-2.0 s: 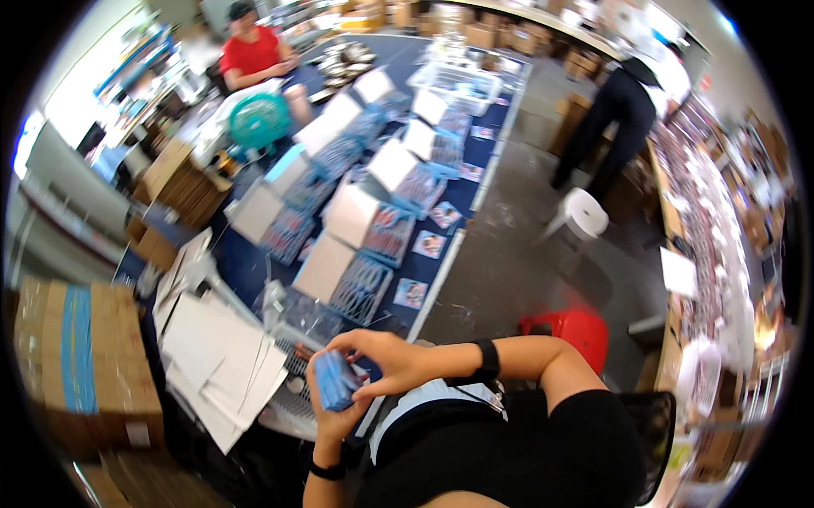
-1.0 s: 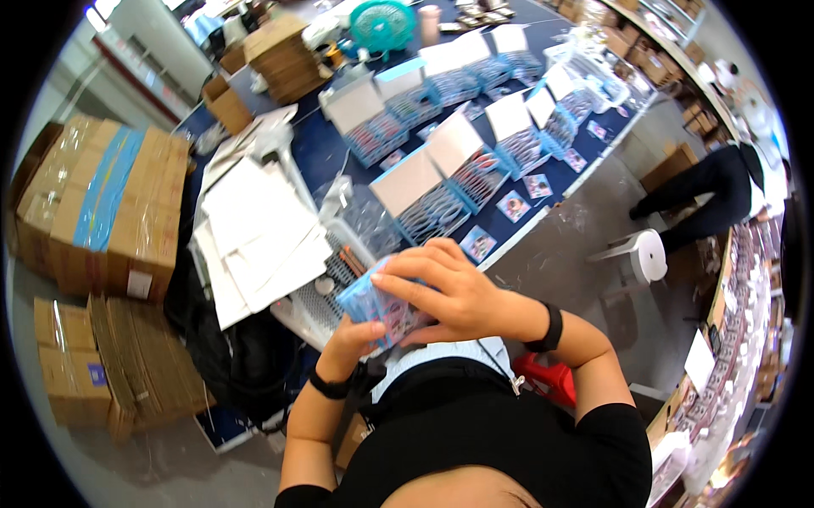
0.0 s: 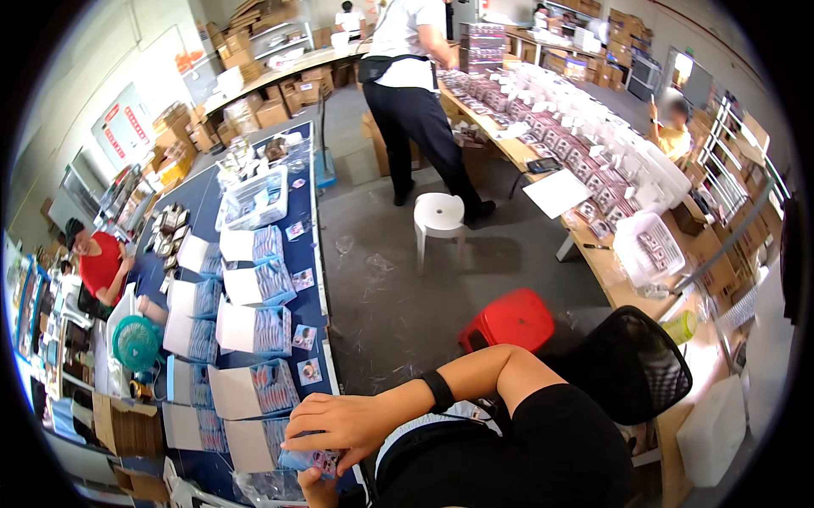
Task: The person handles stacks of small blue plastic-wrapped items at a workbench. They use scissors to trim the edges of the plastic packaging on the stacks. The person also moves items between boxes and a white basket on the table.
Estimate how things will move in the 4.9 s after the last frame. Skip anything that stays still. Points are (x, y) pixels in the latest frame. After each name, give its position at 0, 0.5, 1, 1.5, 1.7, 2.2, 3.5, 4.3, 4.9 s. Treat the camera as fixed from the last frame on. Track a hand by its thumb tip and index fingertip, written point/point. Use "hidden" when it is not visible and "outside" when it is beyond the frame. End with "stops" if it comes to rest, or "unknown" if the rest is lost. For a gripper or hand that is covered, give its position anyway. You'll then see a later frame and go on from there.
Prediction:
stack of blue plastic packets: (312, 460) (320, 448) (321, 458) (312, 455) (315, 454) (326, 455) (342, 430) (335, 422) (334, 429)
left hand: (310, 461)/(302, 424) (332, 467)/(329, 416) (335, 479)/(333, 419) (334, 476)/(314, 414) (334, 475)/(321, 416) (334, 475)/(339, 423) (364, 450)/(354, 402) (355, 449)/(340, 391) (354, 449)/(346, 402)
right hand: (339, 470)/(290, 449) (335, 445)/(327, 441) (324, 463)/(326, 442) (312, 444)/(305, 442) (322, 446)/(311, 445) (325, 449)/(319, 442) (338, 424)/(330, 424) (325, 411)/(320, 404) (331, 424)/(320, 421)

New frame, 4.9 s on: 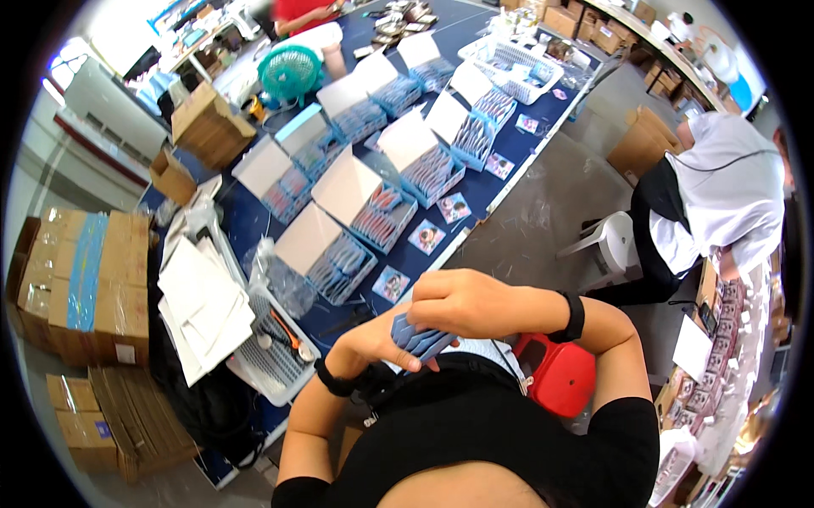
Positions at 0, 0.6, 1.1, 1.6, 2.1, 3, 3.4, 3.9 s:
stack of blue plastic packets: (421, 337) (434, 339) (438, 354) (427, 362) (429, 359) (428, 347) (443, 343) (441, 349)
left hand: (417, 373)/(453, 321) (422, 378)/(463, 321) (421, 389)/(461, 340) (412, 397)/(456, 350) (417, 394)/(454, 343) (419, 381)/(449, 327) (429, 374)/(462, 325) (427, 385)/(463, 339)
right hand: (426, 332)/(422, 320) (431, 320)/(433, 310) (438, 346)/(432, 338) (423, 351)/(429, 337) (433, 351)/(430, 343) (439, 335)/(437, 325) (458, 337)/(456, 324) (454, 340)/(450, 328)

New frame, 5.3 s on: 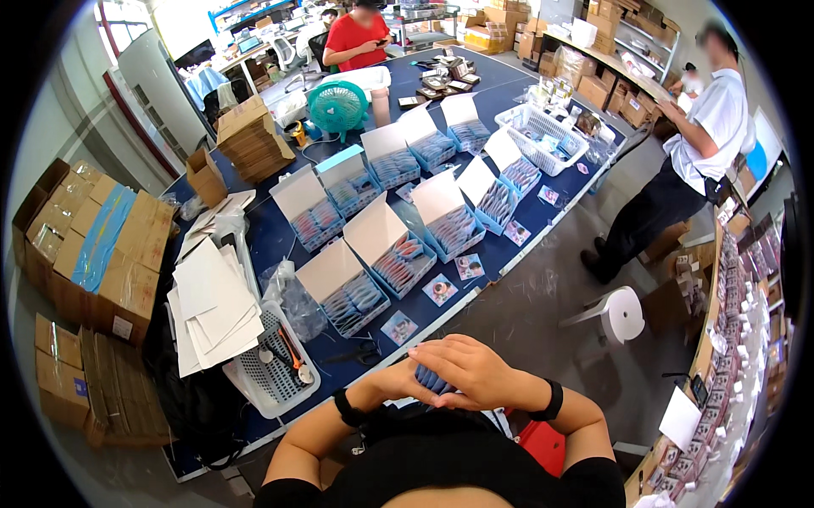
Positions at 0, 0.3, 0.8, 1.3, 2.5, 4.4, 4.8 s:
stack of blue plastic packets: (434, 377) (426, 380) (427, 371) (425, 390) (225, 366) (215, 386) (214, 388)
black scissors: (357, 353) (357, 353) (357, 353) (357, 353) (369, 347) (250, 387) (254, 390)
left hand: (439, 406)/(458, 373) (430, 414)/(451, 379) (436, 400)/(455, 363) (443, 416)/(452, 398) (235, 398)/(240, 343) (234, 382)/(184, 363) (237, 385)/(185, 364)
right hand: (432, 407)/(416, 355) (424, 404)/(408, 360) (422, 373)/(429, 360) (418, 383)/(422, 372) (379, 363)/(375, 349) (275, 410)/(269, 383) (279, 411)/(272, 387)

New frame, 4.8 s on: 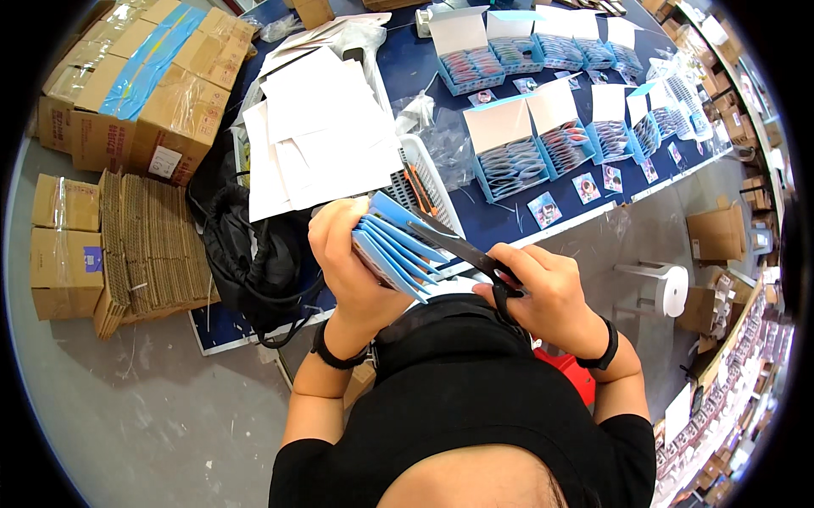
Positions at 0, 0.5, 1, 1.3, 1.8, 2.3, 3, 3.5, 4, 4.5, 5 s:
stack of blue plastic packets: (398, 248) (412, 251) (433, 258) (452, 262) (534, 278) (536, 248) (525, 249) (521, 246) (521, 239) (524, 254) (524, 256)
black scissors: (476, 258) (479, 259) (485, 258) (496, 261) (558, 287) (559, 312) (553, 297) (552, 295) (554, 287) stops
left hand: (427, 244)/(356, 201) (436, 250)/(375, 205) (456, 257)/(407, 213) (464, 261)/(438, 219) (526, 273)/(547, 237) (549, 269)/(538, 194) (527, 256)/(522, 194) (523, 260)/(517, 192) (516, 245)/(520, 190) (524, 269)/(525, 208) (524, 270)/(525, 213)
right hand: (479, 290)/(492, 254) (479, 292)/(494, 256) (482, 289)/(496, 256) (494, 291)/(508, 261) (541, 309)/(561, 285) (552, 334)/(577, 308) (541, 324)/(563, 296) (540, 322)/(562, 296) (539, 312)/(560, 290) (539, 309)/(562, 281) (537, 318)/(560, 286)

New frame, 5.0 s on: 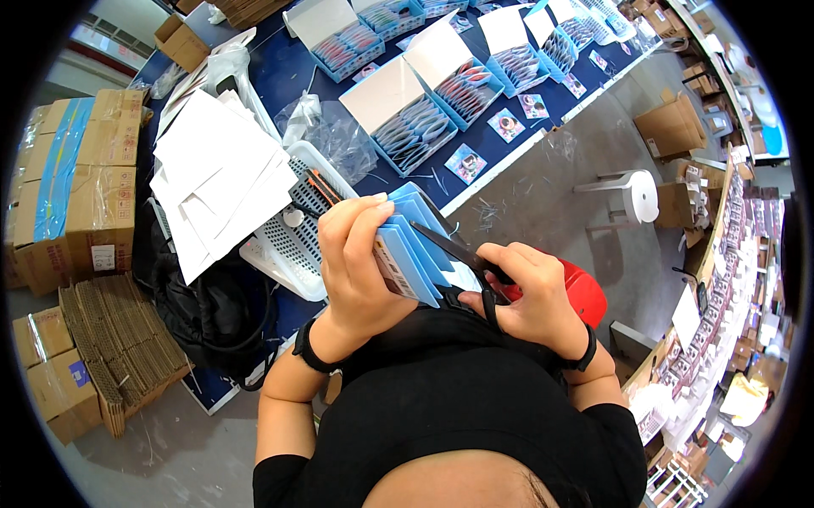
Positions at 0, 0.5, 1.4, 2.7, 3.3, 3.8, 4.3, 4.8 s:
stack of blue plastic packets: (412, 244) (409, 245) (397, 249) (413, 255) (425, 260) (427, 255) (398, 235) (382, 223)
black scissors: (468, 258) (469, 262) (461, 259) (461, 252) (472, 256) (494, 284) (473, 283) (465, 274)
left hand: (427, 253)/(384, 201) (424, 254)/(382, 204) (418, 256)/(368, 209) (434, 262)/(383, 215) (440, 262)/(407, 218) (443, 269)/(407, 198) (425, 246)/(367, 186) (400, 230)/(341, 182)
right hand: (465, 297)/(479, 256) (465, 296)/(479, 257) (451, 294)/(468, 257) (448, 285)/(461, 249) (454, 294)/(468, 254) (467, 310)/(477, 276) (478, 318)/(491, 285) (471, 306)/(484, 271)

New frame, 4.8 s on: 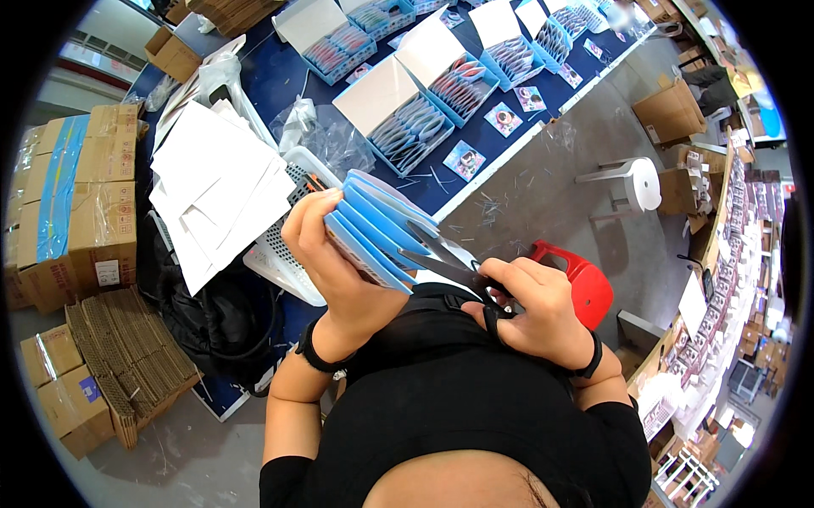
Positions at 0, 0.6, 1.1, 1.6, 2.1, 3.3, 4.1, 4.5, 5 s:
stack of blue plastic packets: (379, 231) (378, 223) (386, 217) (385, 221) (380, 225) (382, 224) (400, 222) (389, 215) (379, 230)
black scissors: (466, 276) (463, 266) (470, 258) (470, 257) (462, 260) (466, 260) (462, 251) (457, 243) (427, 229)
left hand: (398, 236)/(334, 193) (397, 224)/(333, 186) (403, 223)/(342, 174) (403, 227)/(338, 181) (399, 228)/(335, 186) (399, 237)/(338, 181) (400, 235)/(359, 183) (386, 224)/(344, 176) (392, 235)/(333, 192)
right hand: (473, 307)/(485, 273) (468, 303)/(481, 271) (476, 292)/(490, 261) (475, 296)/(488, 264) (466, 302)/(479, 265) (464, 297)/(476, 263) (454, 288)/(464, 247) (449, 277)/(462, 236) (426, 276)/(436, 230)

